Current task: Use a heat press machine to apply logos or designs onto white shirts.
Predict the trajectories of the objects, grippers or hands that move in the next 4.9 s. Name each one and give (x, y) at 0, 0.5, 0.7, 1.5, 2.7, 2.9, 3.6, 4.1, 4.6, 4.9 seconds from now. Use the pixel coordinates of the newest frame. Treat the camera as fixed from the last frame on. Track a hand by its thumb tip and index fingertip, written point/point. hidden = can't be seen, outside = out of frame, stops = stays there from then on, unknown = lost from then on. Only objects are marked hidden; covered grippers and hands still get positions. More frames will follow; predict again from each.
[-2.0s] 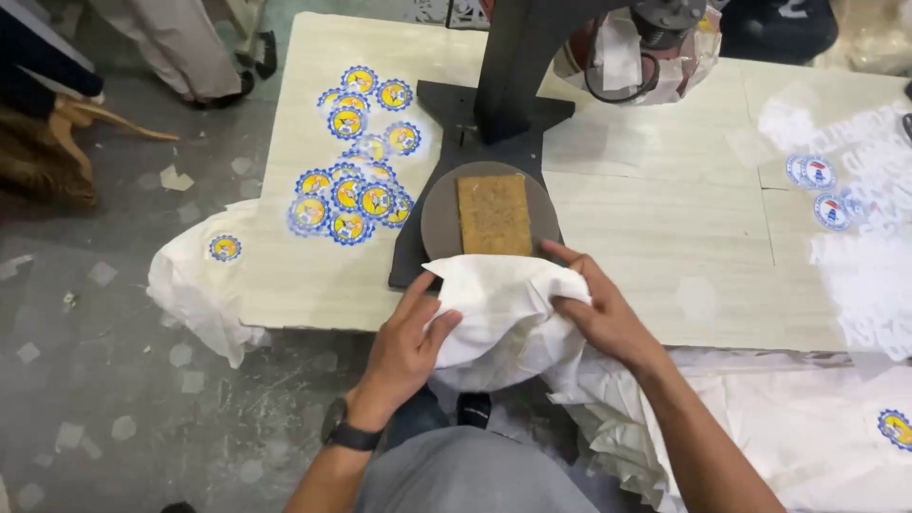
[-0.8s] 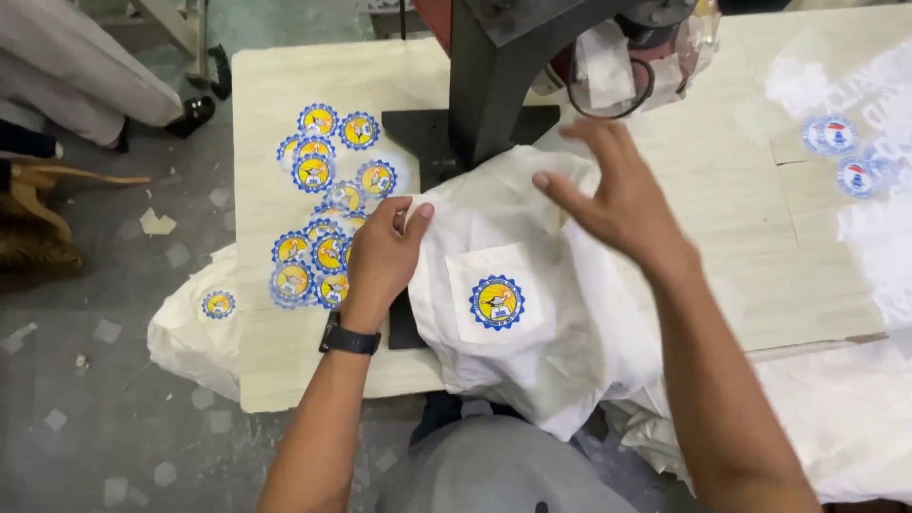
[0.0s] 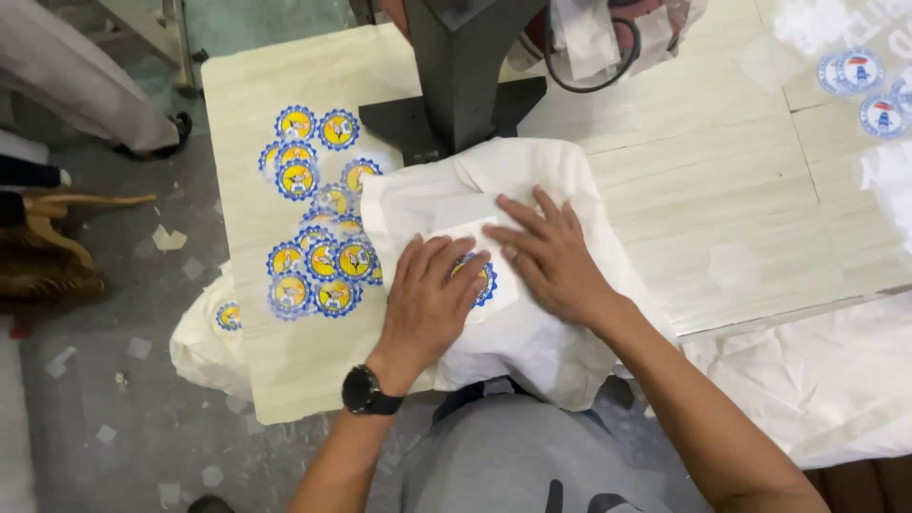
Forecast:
white shirt with round logo: (506, 278) (516, 286) (513, 281) (496, 274) (563, 284) (606, 390) stops
heat press swing head with lever: (584, 29) (584, 29) (584, 29) (584, 29) outside outside (547, 175) (483, 263) (496, 227) (493, 211)
left hand: (485, 280)/(488, 253) (481, 264)/(476, 255) (454, 285)/(451, 281) (428, 292)/(425, 254) (574, 207)/(535, 144) (635, 22)/outside outside unknown
right hand: (507, 247)/(486, 236) (542, 242)/(551, 242) (546, 243)/(553, 242) (494, 288)/(480, 265) outside outside unknown

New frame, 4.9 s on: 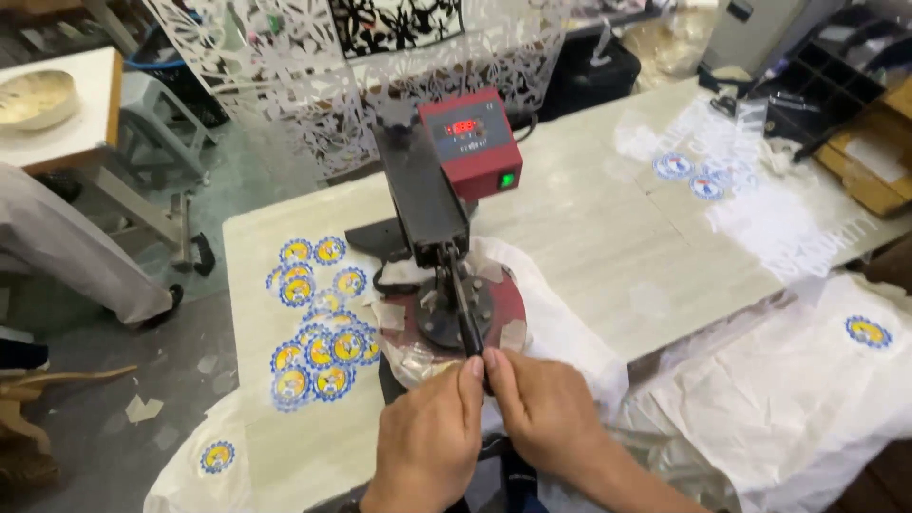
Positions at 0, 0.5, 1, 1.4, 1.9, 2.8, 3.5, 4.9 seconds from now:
left hand: (474, 369)/(477, 387) (465, 329)/(448, 347) (461, 313)/(444, 340) (440, 312)/(444, 344) (442, 314)/(453, 347) stops
right hand: (491, 359)/(502, 396) (471, 309)/(488, 328) (486, 155)/(466, 133) (473, 291)/(486, 304) (462, 328)/(486, 344) (455, 328)/(484, 347) (457, 329)/(486, 345) (450, 336)/(482, 350)

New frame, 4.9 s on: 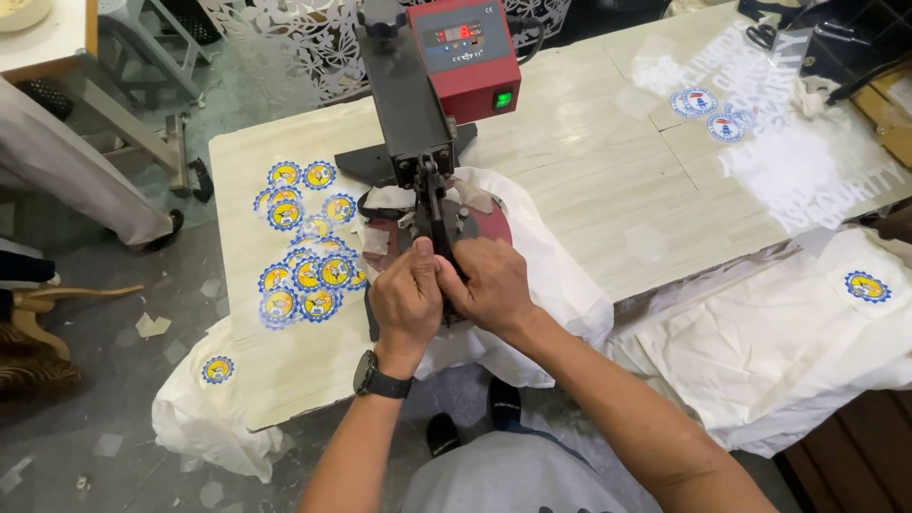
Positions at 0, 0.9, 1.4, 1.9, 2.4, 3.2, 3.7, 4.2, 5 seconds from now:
white shirt with round logo: (542, 278) (542, 278) (542, 278) (542, 278) (542, 278) (542, 278) (482, 301) (469, 279) (545, 287)
heat press swing head with lever: (428, 171) (425, 177) (429, 179) (427, 182) (430, 162) (427, 180) hidden hidden (483, 45)
left hand: (423, 245)/(436, 279) (423, 243)/(438, 280) (425, 244)/(439, 285) (433, 255)/(429, 292) (445, 276)/(432, 265) (257, 81)/(311, 80) (344, 211)/(356, 230) (383, 191)/(367, 235) (555, 231)/(547, 239)
right hand: (432, 263)/(465, 280) (434, 262)/(466, 279) (437, 268)/(467, 281) (495, 77)/(478, 52) (488, 168)/(491, 168) outside unknown

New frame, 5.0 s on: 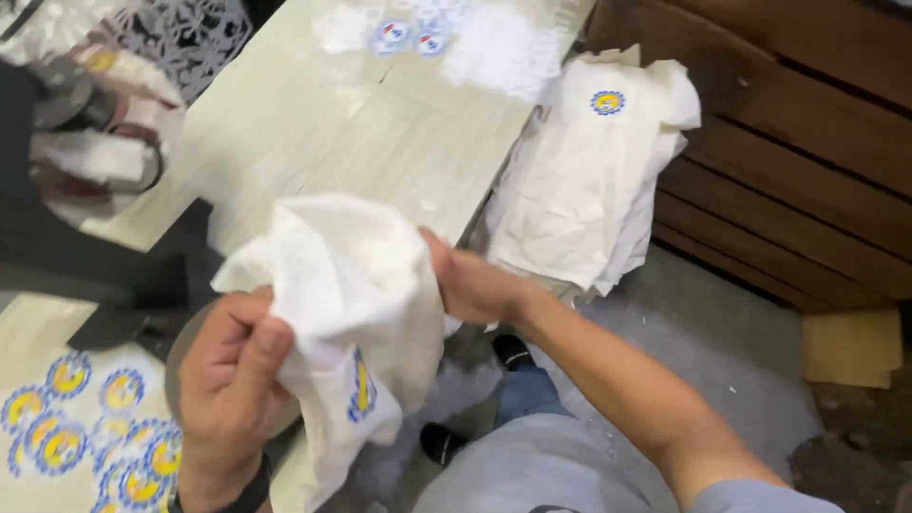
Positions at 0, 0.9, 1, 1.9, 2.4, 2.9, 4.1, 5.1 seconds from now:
white shirt with round logo: (349, 335) (586, 134) (584, 147) (578, 168) stops
white shirt with round logo: outside outside outside outside outside outside outside (374, 392)
left hand: (271, 320)/(282, 322) (585, 215)/(600, 169) (580, 213)/(593, 174) (518, 318)/(507, 312) (408, 407)/(407, 403) outside outside outside
right hand: (417, 257)/(381, 236) (662, 34)/(652, 33) (635, 45)/(621, 50) (657, 27)/(623, 54) (334, 396)/(351, 401) outside outside (402, 315)/(395, 314)

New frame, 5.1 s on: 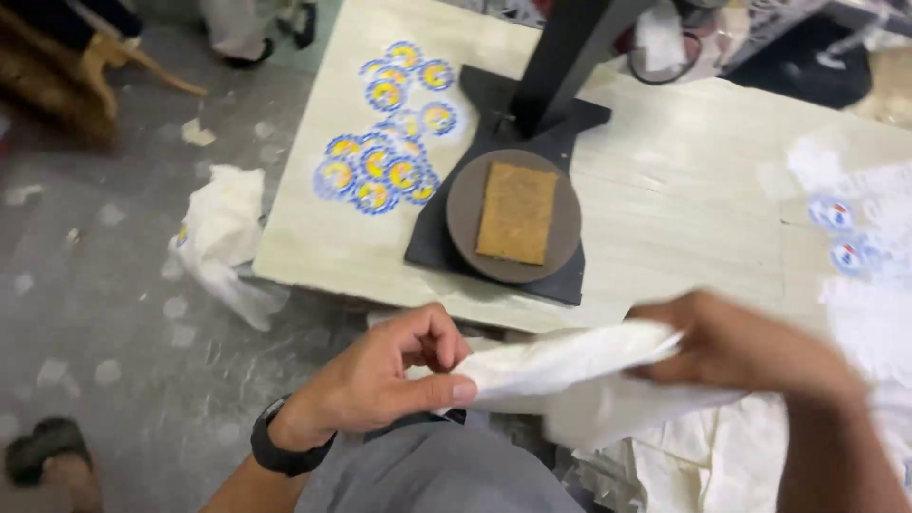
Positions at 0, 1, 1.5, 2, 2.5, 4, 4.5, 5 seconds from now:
white shirt with round logo: (584, 382) (554, 197) (550, 223) (533, 232) (524, 214) (596, 287) stops
heat press swing head with lever: (663, 31) (663, 31) (663, 31) (663, 31) (663, 31) hidden hidden (580, 91)
clear transfer film: hidden (512, 206) (516, 218) (443, 184) hidden hidden hidden hidden
left hand: (471, 380)/(442, 360) (487, 172)/(489, 167) (519, 209)/(527, 201) (441, 162)/(445, 156) (506, 226)/(505, 180) (545, 122)/(549, 104) (494, 70)/(508, 57) (466, 40)/(514, 94)
right hand: (631, 369)/(629, 361) (649, 175)/(656, 155) (567, 195)/(562, 179) (555, 198)/(550, 189) (511, 218)/(510, 183) unknown

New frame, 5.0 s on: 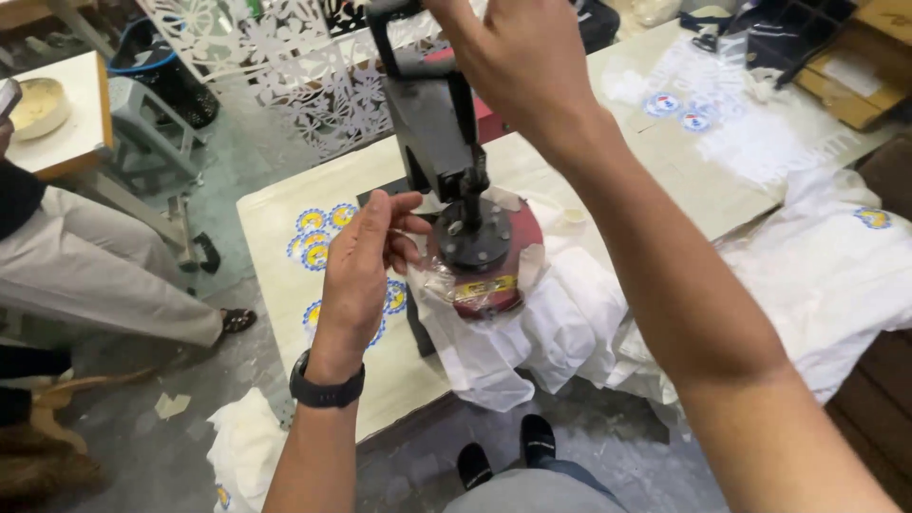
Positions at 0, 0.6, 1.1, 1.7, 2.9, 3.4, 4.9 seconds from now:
heat press swing head with lever: (463, 171) (466, 177) (447, 189) (453, 192) (458, 183) (458, 180) (442, 188)
left hand: (378, 198)/(425, 202) (518, 240)/(497, 302) (482, 248)/(472, 278) (493, 251)/(478, 282) (473, 244)/(478, 274) stops
right hand: outside/(480, 31) (514, 250)/(537, 299) (489, 258)/(500, 275) (498, 99)/(474, 85) (485, 256)/(504, 273) stops

